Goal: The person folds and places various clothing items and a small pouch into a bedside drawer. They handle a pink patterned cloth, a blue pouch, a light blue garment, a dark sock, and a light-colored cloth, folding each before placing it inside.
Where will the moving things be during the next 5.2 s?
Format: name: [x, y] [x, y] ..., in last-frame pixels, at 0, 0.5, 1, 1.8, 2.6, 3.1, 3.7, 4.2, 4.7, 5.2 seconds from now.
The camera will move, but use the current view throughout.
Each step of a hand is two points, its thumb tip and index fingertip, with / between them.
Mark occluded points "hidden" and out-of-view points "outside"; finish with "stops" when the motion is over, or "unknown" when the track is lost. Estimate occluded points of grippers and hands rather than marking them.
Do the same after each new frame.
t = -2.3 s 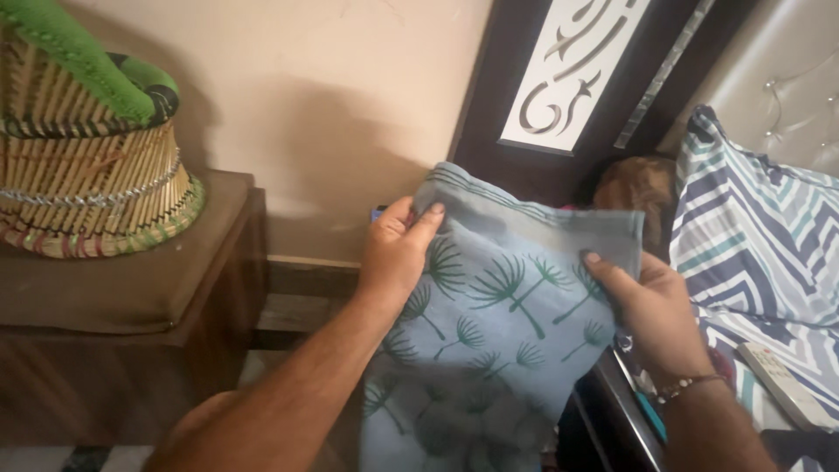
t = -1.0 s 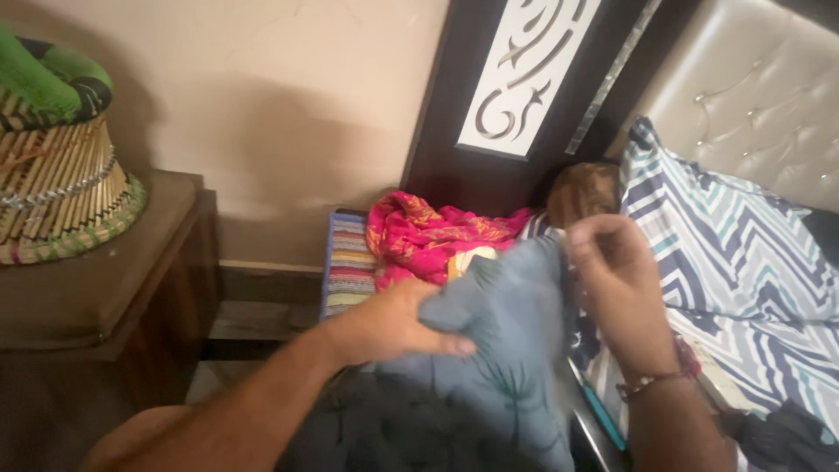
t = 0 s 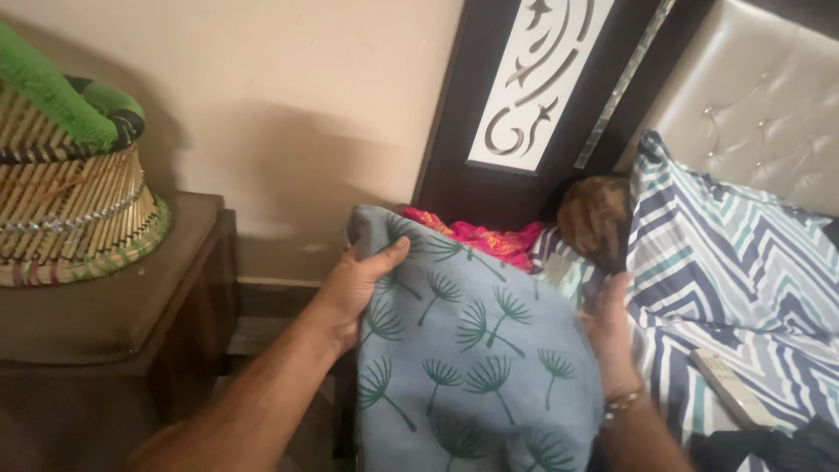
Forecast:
light blue leaf-print cloth bag: [472, 354] [491, 361] [489, 332] [501, 336] [512, 322] [469, 294] [451, 356] [458, 336] [482, 339] [487, 346]
brown wallet: hidden hidden hidden hidden hidden hidden hidden [557, 371] [767, 367] [775, 386]
left hand: [405, 241]/[414, 236] [403, 250]/[412, 235] [420, 274]/[413, 226] [428, 263]/[458, 284] [459, 317]/[471, 305] [404, 287]/[419, 255] [415, 311]/[421, 312] [394, 284]/[403, 282] [420, 291]/[424, 285] [420, 308]/[431, 305]
right hand: [565, 292]/[541, 288] [570, 279]/[565, 272] [560, 293]/[601, 236] [610, 263]/[578, 267] [576, 310]/[573, 285] [574, 319]/[567, 331] [498, 399]/[494, 381] [579, 385]/[567, 373] [764, 376]/[796, 367] [563, 330]/[533, 346]

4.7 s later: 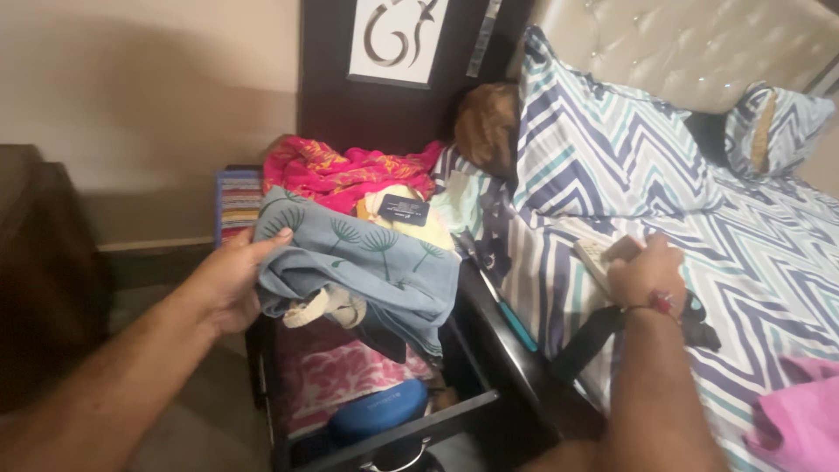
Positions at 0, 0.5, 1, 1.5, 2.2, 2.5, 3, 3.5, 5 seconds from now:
light blue leaf-print cloth bag: [361, 269] [369, 276] [386, 378] [371, 353] [362, 351] [360, 348] [354, 355] [337, 355] [337, 355]
left hand: [290, 231]/[298, 224] [296, 249]/[311, 245] [336, 378]/[338, 381] [335, 367]/[307, 334] [342, 382]/[338, 354] [356, 373]/[336, 354] [346, 360]/[337, 350] [395, 276]/[409, 268] [365, 242]/[373, 236]
right hand: [622, 258]/[645, 247] [448, 247]/[427, 269] [444, 334]/[445, 340] [422, 321]/[426, 309] [376, 355]/[399, 337] [366, 369]/[396, 342] [361, 358]/[378, 326] [403, 281]/[408, 277] [411, 319]/[427, 322]

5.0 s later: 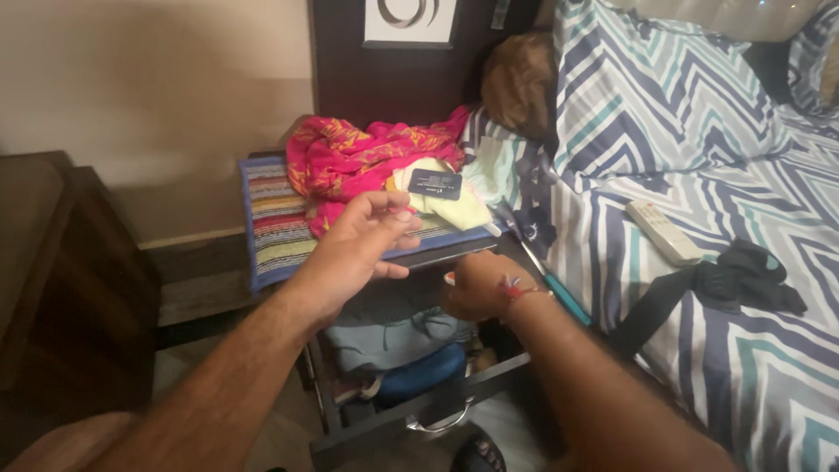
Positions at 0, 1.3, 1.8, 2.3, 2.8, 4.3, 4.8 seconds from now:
wide black strap: [728, 282] [728, 282] [728, 282] [728, 282] [728, 282] [622, 225] [408, 300]
left hand: [400, 213]/[407, 205] [403, 245]/[405, 233] [395, 229]/[399, 217] [334, 185]/[385, 186] [316, 177]/[375, 193] [411, 229]/[414, 200] [419, 257]/[445, 254]
right hand: [450, 293]/[467, 294] [432, 306]/[462, 285] [442, 256]/[465, 246] [350, 274]/[341, 201] [411, 247]/[422, 198] [634, 163]/[618, 144] [423, 221]/[438, 193]

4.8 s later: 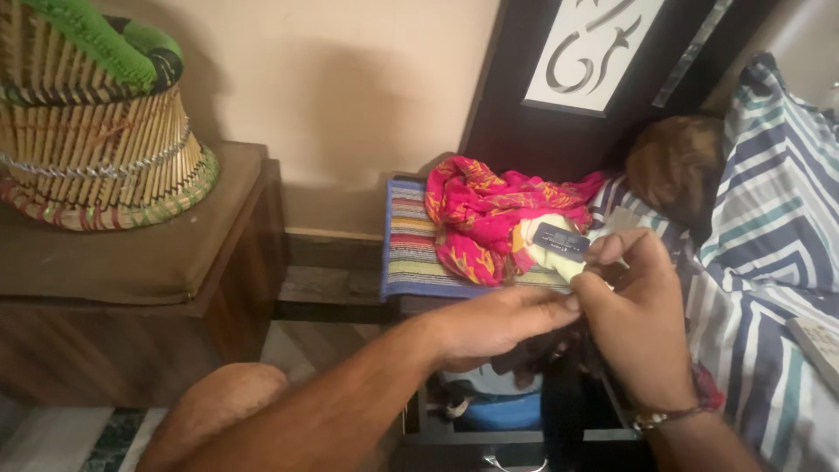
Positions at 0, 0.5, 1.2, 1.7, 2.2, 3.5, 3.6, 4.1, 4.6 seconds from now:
wide black strap: [561, 347] [557, 294] [544, 301] [555, 282] [547, 276] [530, 287] [530, 290] [532, 310] [533, 309]
left hand: [568, 308]/[586, 312] [545, 270]/[545, 272] [492, 298]/[515, 273] [517, 273]/[522, 262] [522, 277]/[518, 271] [521, 240]/[538, 262] [520, 249]/[539, 265] [535, 277]/[533, 297] [541, 291]/[535, 307]
right hand: [581, 276]/[604, 254] [553, 299]/[557, 267] [567, 332]/[560, 274] [563, 324]/[563, 316] [562, 272]/[556, 276] [521, 331]/[506, 307] [522, 333]/[505, 314] [543, 325]/[535, 292] [540, 318]/[539, 291]

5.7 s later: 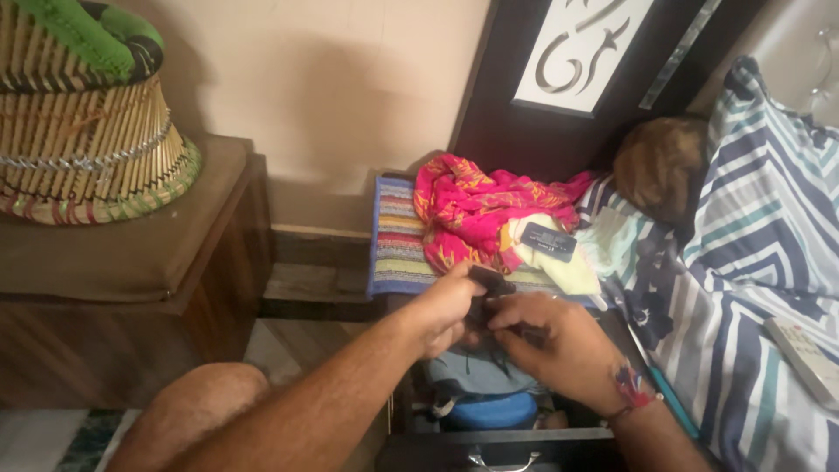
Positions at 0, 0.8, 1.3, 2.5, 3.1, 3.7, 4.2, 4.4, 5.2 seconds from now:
wide black strap: [488, 296] [496, 306] [466, 359] hidden hidden hidden hidden hidden hidden
dark printed card: [548, 241] [548, 241] [548, 241] [548, 241] [578, 214] [537, 262] [484, 323] [477, 318] [462, 351]
left hand: [481, 283]/[496, 277] [511, 330]/[501, 306] [469, 256]/[442, 240] [465, 250]/[445, 233] [463, 260]/[450, 239] [472, 285]/[459, 261] stops
right hand: [501, 339]/[494, 325] [505, 311]/[494, 317] [477, 345]/[480, 353] [550, 272]/[559, 270] [583, 230]/[588, 229] [562, 378]/[554, 365] [520, 353]/[526, 347] [516, 350]/[522, 344] [489, 367]/[492, 359]

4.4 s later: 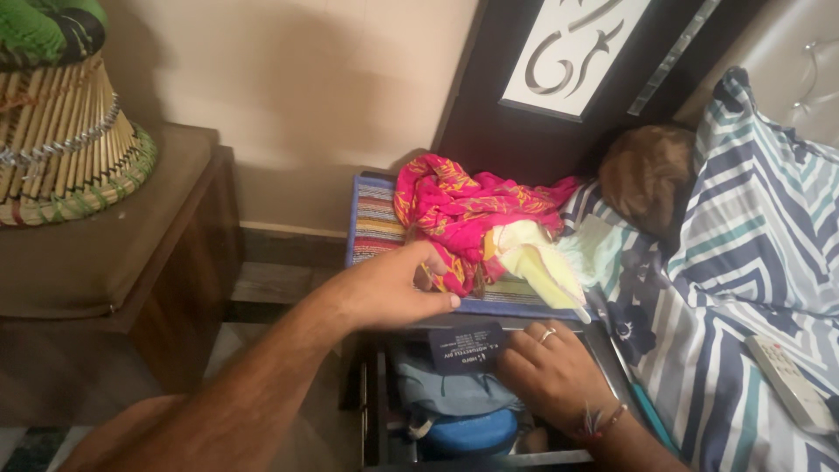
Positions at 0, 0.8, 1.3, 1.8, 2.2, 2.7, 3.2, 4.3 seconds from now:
dark printed card: [465, 349] [445, 382] [433, 418] hidden hidden hidden hidden hidden
thin black looped band: outside outside outside outside outside outside outside [575, 389]
left hand: [452, 306]/[439, 273] [454, 308]/[439, 280] [454, 312]/[438, 277] [452, 313]/[437, 279] [460, 326]/[446, 291] [555, 332]/[560, 307] [547, 355]/[552, 327] [514, 347]/[518, 313]
right hand: [504, 375]/[510, 369] [475, 391]/[477, 382] [447, 408]/[449, 395] [424, 434]/[429, 433] [455, 388]/[486, 383] [795, 320]/[828, 319] outside [563, 404]/[556, 394]

